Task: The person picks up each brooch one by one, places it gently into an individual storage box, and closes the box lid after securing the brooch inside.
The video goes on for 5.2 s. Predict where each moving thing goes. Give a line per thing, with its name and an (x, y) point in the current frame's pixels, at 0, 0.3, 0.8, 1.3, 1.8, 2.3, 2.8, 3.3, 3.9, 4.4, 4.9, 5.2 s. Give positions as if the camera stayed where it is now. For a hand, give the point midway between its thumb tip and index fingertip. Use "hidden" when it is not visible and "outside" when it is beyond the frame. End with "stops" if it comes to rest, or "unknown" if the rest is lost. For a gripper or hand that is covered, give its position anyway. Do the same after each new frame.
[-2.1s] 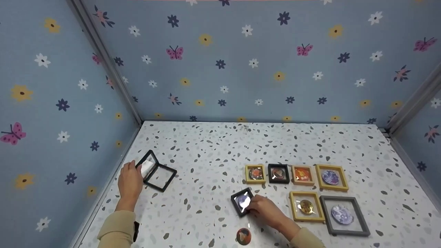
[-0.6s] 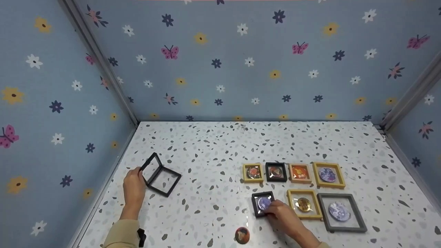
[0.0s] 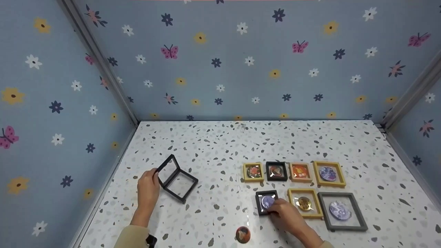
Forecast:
small black box with purple brooch: (267, 203) (270, 202) (274, 201) stops
black hinged box with clear panes: (176, 180) (186, 181) (203, 185) (214, 191) (223, 194) (229, 198) stops
left hand: (153, 167) (164, 167) (181, 170) (193, 175) (203, 178) (209, 180) stops
right hand: (264, 209) (266, 208) (269, 207) (271, 208) (269, 207) (258, 212) (248, 219) (241, 227) (238, 231) stops

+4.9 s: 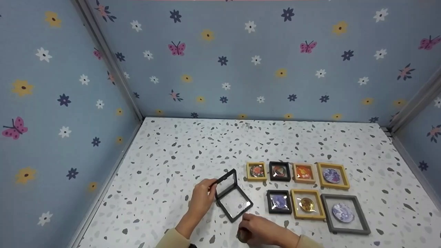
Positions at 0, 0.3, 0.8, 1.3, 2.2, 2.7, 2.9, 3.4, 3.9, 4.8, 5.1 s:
round red-brown brooch: (243, 234) (243, 234) (241, 226) (237, 211) (234, 201) stops
left hand: (213, 179) (213, 179) (212, 179) (212, 179) (213, 179) (213, 179) (213, 179) (213, 179) (213, 180) (219, 188) (224, 194)
right hand: (239, 231) (240, 231) (236, 223) (232, 208) (229, 199) (228, 198) (228, 199) (232, 197) (239, 200) stops

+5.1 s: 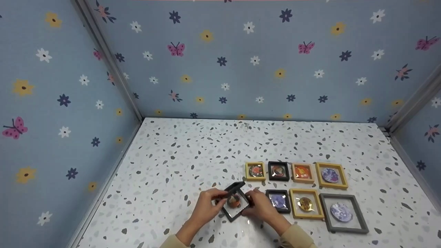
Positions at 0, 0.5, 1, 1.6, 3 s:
left hand: (223, 193) (228, 204) (231, 212) stops
right hand: (239, 203) (239, 203) (239, 203) (240, 203) (249, 199)

